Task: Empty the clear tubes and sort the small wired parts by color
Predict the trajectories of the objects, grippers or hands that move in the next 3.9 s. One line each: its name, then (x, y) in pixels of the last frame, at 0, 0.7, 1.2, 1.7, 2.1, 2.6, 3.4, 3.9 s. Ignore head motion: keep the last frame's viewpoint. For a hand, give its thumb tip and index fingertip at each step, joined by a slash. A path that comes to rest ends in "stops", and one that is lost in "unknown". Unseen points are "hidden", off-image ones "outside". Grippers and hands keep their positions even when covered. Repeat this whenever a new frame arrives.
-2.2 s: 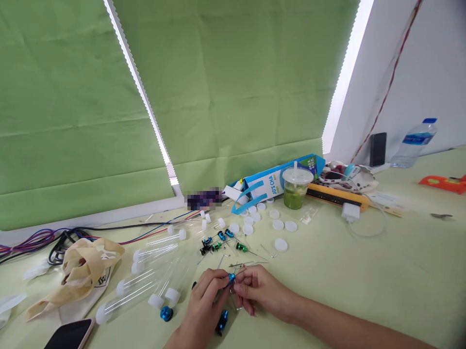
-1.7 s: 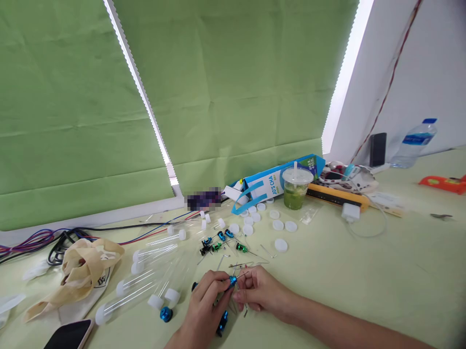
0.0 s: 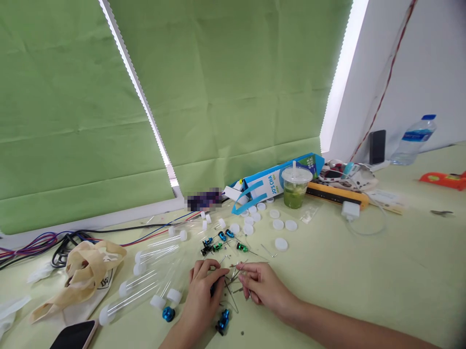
green metal part with wire: (216, 248) (218, 248) (229, 267) (232, 269) (232, 265) (233, 264) (238, 268) (236, 268)
left hand: (220, 277)/(230, 271) (219, 249)/(220, 246) (229, 264)/(235, 270) (232, 266)/(237, 269) (234, 269)/(238, 266) (234, 269)/(240, 265) (237, 273)/(246, 263) (236, 271)/(246, 264)
right hand: (236, 275)/(233, 269) (241, 269)/(239, 283) (241, 270)/(232, 278) (240, 272)/(233, 280) (241, 270)/(236, 281) (240, 272)/(239, 282) (238, 289)/(250, 288) (238, 286)/(241, 292)

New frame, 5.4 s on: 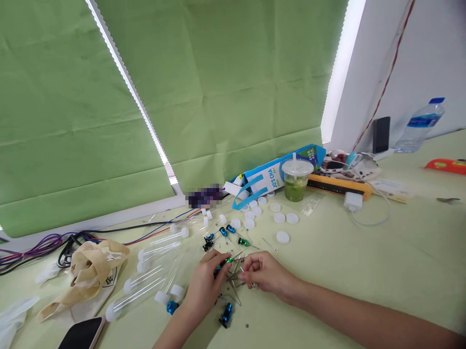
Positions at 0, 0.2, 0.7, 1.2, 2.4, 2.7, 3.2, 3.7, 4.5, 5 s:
green metal part with wire: (244, 242) (244, 242) (244, 242) (246, 244) (241, 249) (242, 249) (241, 258) stops
small silver hex key: (242, 270) (238, 263) (237, 275) (237, 285) (250, 254) (249, 253) (247, 258) hidden hidden hidden
left hand: (229, 262)/(235, 259) (223, 259)/(228, 255) (216, 263)/(231, 254) (244, 244)/(250, 242) (241, 251)/(242, 252) (242, 252)/(244, 254) (244, 261)/(242, 262) (242, 256)/(236, 260) (243, 260)/(243, 260) (239, 256)/(239, 257)
right hand: (238, 276)/(245, 275) (239, 273)/(237, 270) (238, 273)/(243, 272) (239, 291)/(242, 292) (250, 252)/(251, 262) (250, 254)/(252, 263) (251, 260)/(250, 270) (253, 261)/(246, 264) (243, 270)/(251, 266) (244, 272)/(248, 270)

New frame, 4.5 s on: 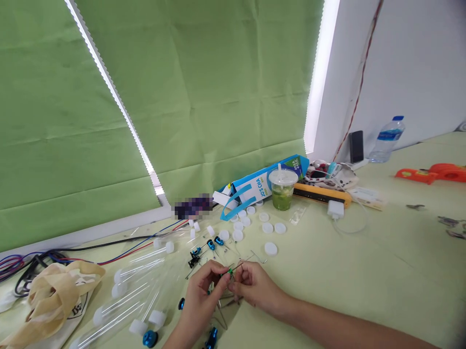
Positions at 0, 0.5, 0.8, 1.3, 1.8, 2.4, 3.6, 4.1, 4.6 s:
green metal part with wire: (230, 272) (227, 271) (227, 270) (224, 271) (226, 272) (225, 273) (215, 270) (213, 274) (213, 274)
left hand: (228, 276)/(228, 276) (225, 272)/(224, 274) (225, 273)/(225, 274) (224, 272)/(224, 273) (225, 273)/(225, 274) (225, 272)/(230, 270) (215, 270)/(224, 268) (191, 264)/(195, 256) (189, 261)/(191, 258)
right hand: (228, 288)/(238, 282) (228, 290)/(233, 288) (227, 292)/(237, 283) (228, 283)/(231, 288) (225, 287)/(236, 283) (227, 287)/(230, 285) (226, 281)/(228, 280) (226, 284)/(232, 283) (226, 281)/(226, 286)

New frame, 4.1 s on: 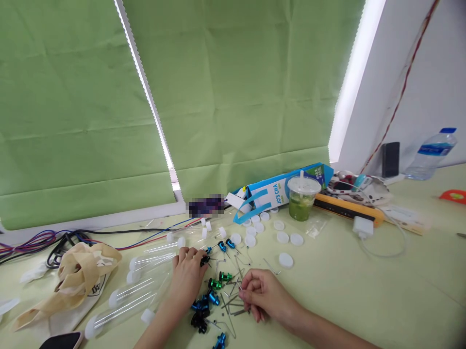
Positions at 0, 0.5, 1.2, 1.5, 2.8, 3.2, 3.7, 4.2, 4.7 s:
black metal part with wire: (205, 260) (201, 257) (228, 277) (229, 276) (235, 284) (238, 280) (239, 281) (242, 286) (239, 283)
left hand: (202, 263)/(206, 256) (201, 260)/(203, 257) (234, 279)/(228, 275) (234, 279)/(229, 275) (235, 285)/(238, 286) (233, 284)/(240, 286) (233, 286)/(241, 284) (236, 292)/(243, 289) (233, 289)/(240, 287)
right hand: (238, 290)/(243, 290) (239, 287)/(238, 293) (241, 281)/(239, 290) (241, 281)/(241, 291) (247, 289)/(244, 299) (241, 293)/(250, 299) (239, 296)/(239, 297) (240, 307)/(252, 297) (238, 300)/(248, 296)

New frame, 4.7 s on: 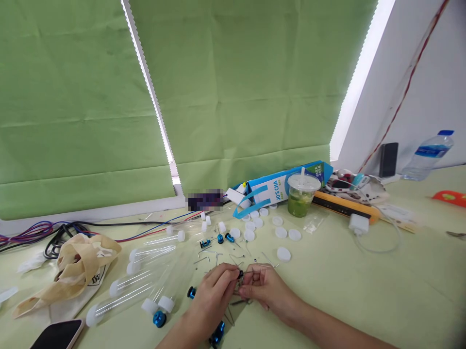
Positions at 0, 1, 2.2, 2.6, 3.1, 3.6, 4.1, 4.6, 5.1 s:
black metal part with wire: (240, 274) (217, 261) hidden hidden hidden hidden hidden hidden hidden
blue metal part with wire: (220, 238) (220, 238) (220, 238) (223, 241) (230, 255) (231, 268) (235, 271) stops
small silver hex key: hidden (243, 272) (238, 283) (240, 273) (245, 267) (241, 267) (241, 270) (242, 273) (242, 274)
left hand: (233, 280)/(240, 278) (212, 272)/(234, 255) (221, 257)/(227, 243) (224, 248)/(228, 238) (234, 260)/(237, 245) (234, 271)/(239, 256) (237, 275)/(234, 252) (236, 277)/(234, 261) (239, 278)/(235, 267)
right hand: (238, 291)/(248, 287) (239, 277)/(234, 263) (239, 276)/(237, 284) (240, 273)/(239, 279) (248, 269)/(247, 278) (245, 269)/(242, 277) (244, 272)/(240, 280) (245, 274)/(245, 286) (247, 277)/(245, 285)

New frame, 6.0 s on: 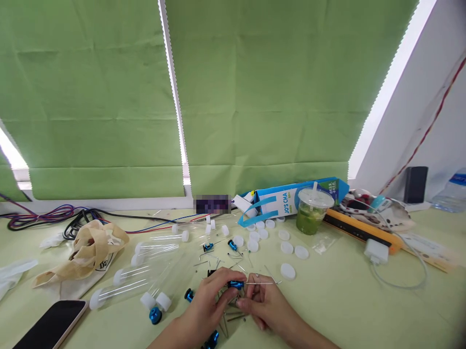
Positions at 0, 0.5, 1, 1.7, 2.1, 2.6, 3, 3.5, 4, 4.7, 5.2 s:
blue metal part with wire: (237, 285) (234, 286) (231, 281) (229, 278) (223, 272) (216, 265) (212, 261) stops
blue metal part with wire: (208, 247) (208, 247) (208, 247) (208, 247) (208, 247) (208, 247) (209, 248) (206, 253) (229, 266) (234, 270) (235, 275)
small silver hex key: hidden hidden (241, 289) (240, 288) (246, 293) (246, 295) (238, 287) (235, 285) (240, 280) stops
left hand: (235, 290)/(247, 280) (234, 291)/(245, 274) (231, 287)/(241, 271) (230, 286)/(241, 269) (229, 286)/(245, 278) (213, 270)/(227, 262) (206, 254)/(212, 252) (205, 255)/(211, 251) (228, 260)/(232, 261) (238, 273)/(238, 273) (238, 280)/(237, 280)
right hand: (239, 302)/(250, 299) (238, 304)/(250, 300) (239, 296)/(241, 301) (239, 293)/(239, 295) (238, 289)/(245, 291) (242, 279)/(239, 278) (237, 291)/(238, 296) (237, 288)/(235, 295) (243, 279)/(239, 286) (243, 280)/(241, 289) (241, 284)/(242, 295)

